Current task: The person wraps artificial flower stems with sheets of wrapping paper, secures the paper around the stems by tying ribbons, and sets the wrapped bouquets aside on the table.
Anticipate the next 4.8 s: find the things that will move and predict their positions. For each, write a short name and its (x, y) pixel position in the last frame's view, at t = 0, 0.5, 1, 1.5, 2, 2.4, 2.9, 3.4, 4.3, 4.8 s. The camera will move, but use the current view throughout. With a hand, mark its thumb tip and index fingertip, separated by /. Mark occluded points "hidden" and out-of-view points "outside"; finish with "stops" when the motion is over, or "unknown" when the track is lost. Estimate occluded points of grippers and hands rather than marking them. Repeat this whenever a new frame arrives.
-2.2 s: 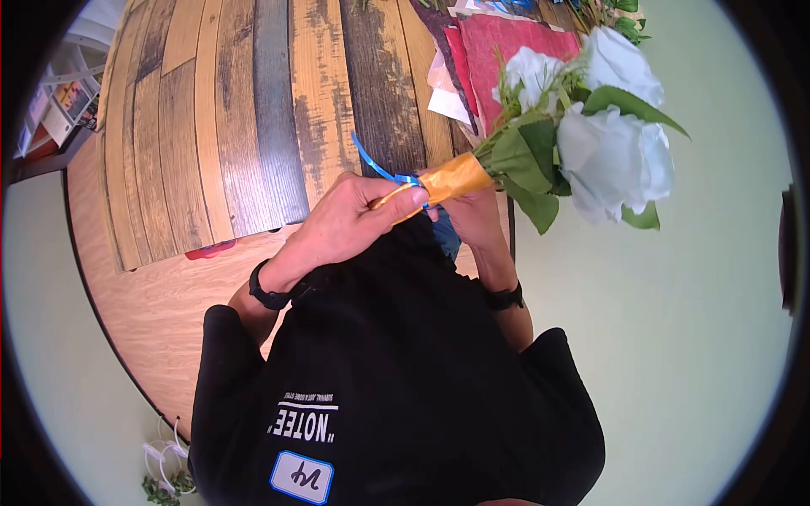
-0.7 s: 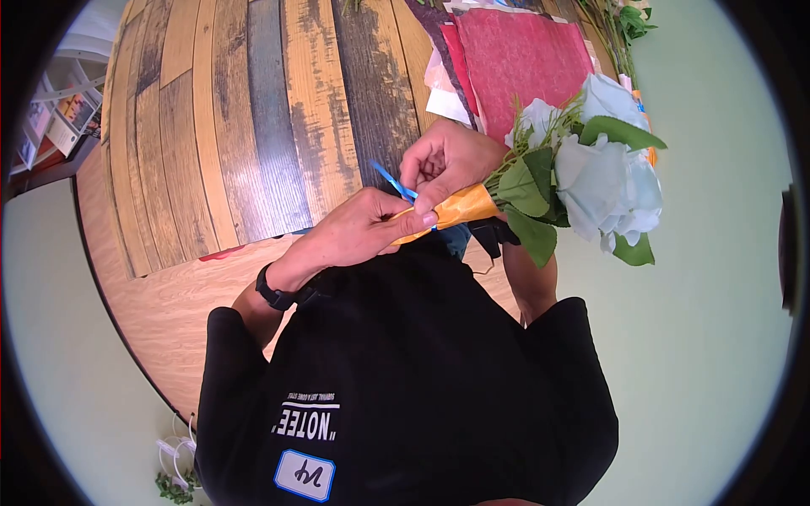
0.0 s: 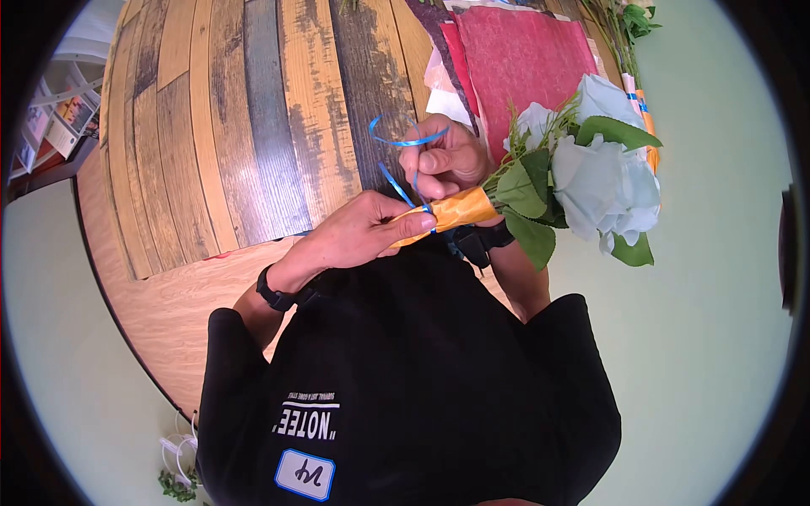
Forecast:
white rose bouquet wrapped in orange paper: (494, 200) (494, 209) (460, 139) (375, 62) (404, 65) (411, 65) (427, 77) (419, 78) (413, 74) (408, 72)
blue ribbon: (424, 204) (422, 210) (378, 175) (371, 126) (400, 119) (400, 113) (405, 114) (397, 111) (376, 99) (378, 89)
left hand: (432, 219)/(402, 251) (430, 232)/(404, 256) (388, 191)/(383, 222) (351, 116)/(373, 134) (393, 111)/(394, 140) (400, 110)/(404, 126) (407, 122)/(395, 119) (388, 132)/(395, 129) (373, 106)/(368, 113) (383, 96)/(372, 110)
right hand: (421, 164)/(406, 171) (424, 133)/(406, 144) (445, 156)/(433, 147) (414, 163)/(409, 154) (415, 137)/(419, 131) (423, 128)/(424, 119) (419, 115)/(414, 105) (399, 113)/(400, 103) (388, 114)/(385, 94) (384, 115)/(385, 101)

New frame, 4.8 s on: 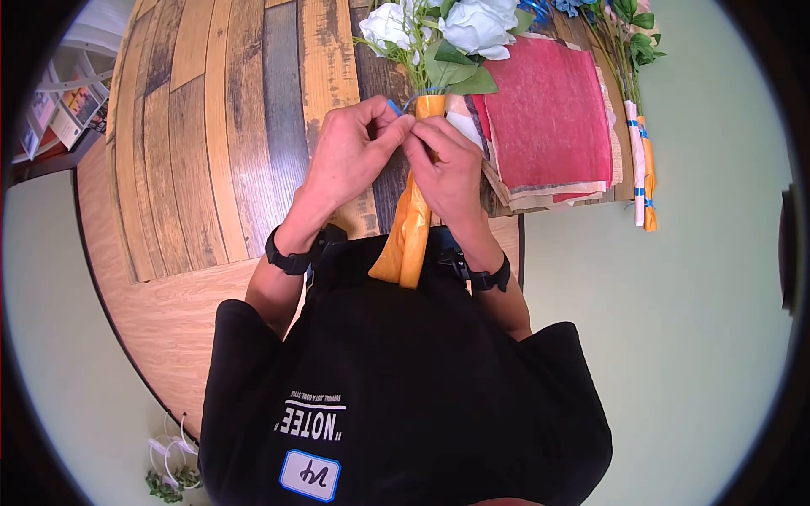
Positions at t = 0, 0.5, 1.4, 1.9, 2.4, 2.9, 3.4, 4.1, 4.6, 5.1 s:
blue ribbon: (400, 113) (418, 121) (424, 126) (425, 128) (425, 124) (428, 120) (423, 135) (428, 143) stops
left hand: (405, 121)/(393, 133) (405, 130)/(426, 113) (421, 133)/(425, 113) (416, 133)/(416, 130) (416, 134)/(418, 122) (419, 129)/(412, 127) (409, 137)/(407, 139) (419, 147)/(408, 154) (422, 140)/(417, 149) (420, 135)/(422, 145)
right hand: (405, 139)/(406, 125) (420, 130)/(415, 125) (430, 127)/(419, 120) (428, 127)/(420, 118) (430, 123)/(420, 116) (429, 129)/(424, 114) (422, 142)/(433, 115) (430, 148)/(431, 127) (427, 156)/(435, 147) (409, 154)/(433, 143)

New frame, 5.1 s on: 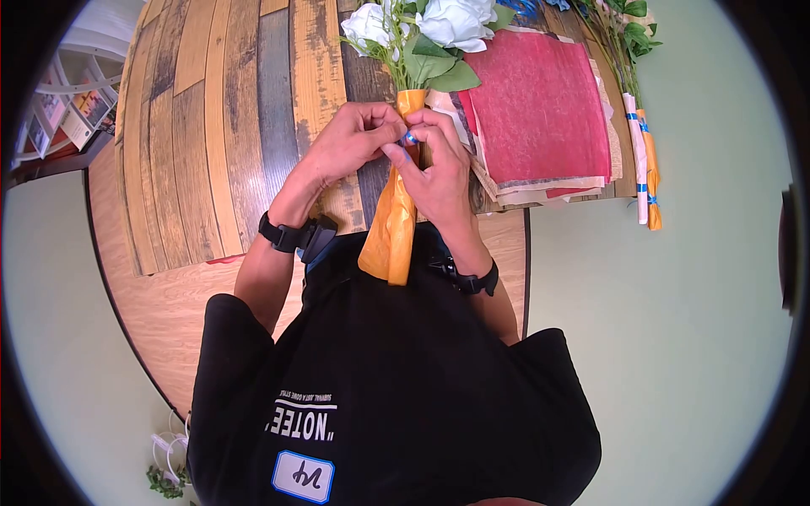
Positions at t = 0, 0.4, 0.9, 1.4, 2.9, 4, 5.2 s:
left hand: (401, 130)/(403, 140) (399, 124)/(401, 132) (403, 130)/(404, 138) (401, 129)/(402, 138) (373, 117)/(370, 125) (398, 109)/(396, 118) (405, 97)/(403, 108)
right hand: (389, 149)/(412, 137) (407, 138)/(412, 136) (402, 153)/(411, 141) (401, 143)/(413, 137) (444, 136)/(435, 142) (447, 113)/(432, 127) (405, 142)/(408, 130)

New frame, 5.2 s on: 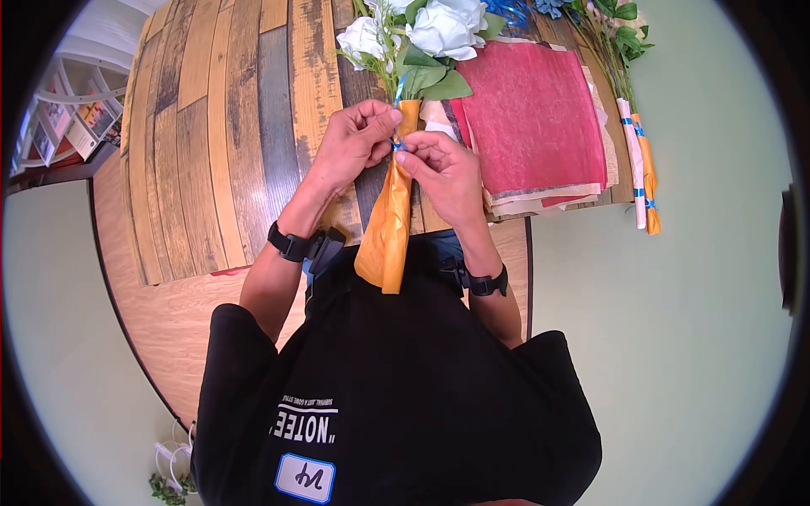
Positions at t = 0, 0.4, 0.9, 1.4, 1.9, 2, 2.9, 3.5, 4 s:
blue ribbon: (399, 145) (399, 136) (397, 146) (408, 114) (418, 114) (418, 112) (397, 142) stops
left hand: (398, 113)/(398, 123) (392, 111)/(398, 122) (375, 112)/(387, 111) (405, 127)/(410, 129) (416, 126)/(418, 134) (415, 127)/(418, 132) (380, 144)/(385, 137) (389, 151)/(387, 141) (385, 150)/(390, 138)
right hand: (400, 157)/(403, 145) (402, 149)/(403, 144) (406, 140)/(403, 139) (400, 153)/(398, 144) (399, 151)/(399, 143) (398, 151)/(400, 141) (397, 143)/(395, 145) stops

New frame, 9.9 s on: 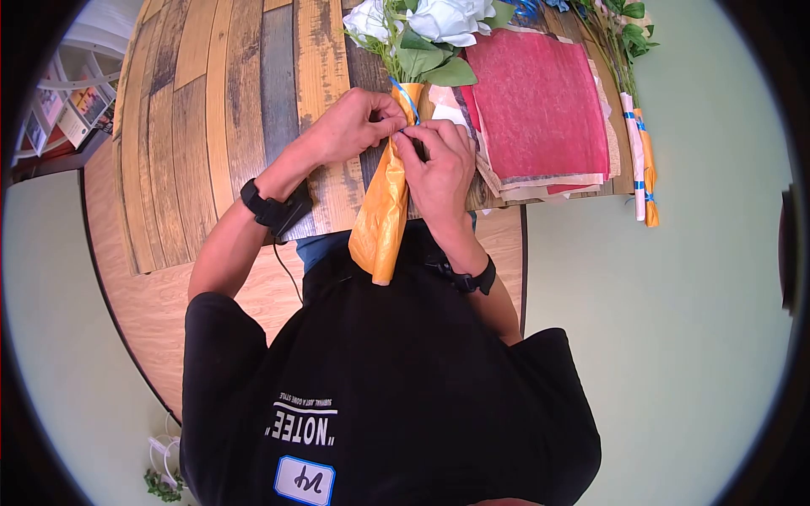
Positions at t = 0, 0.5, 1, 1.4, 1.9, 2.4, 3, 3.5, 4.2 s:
blue ribbon: (415, 121) (413, 118) (406, 128) (404, 130) (402, 129) (405, 126) (402, 128) stops

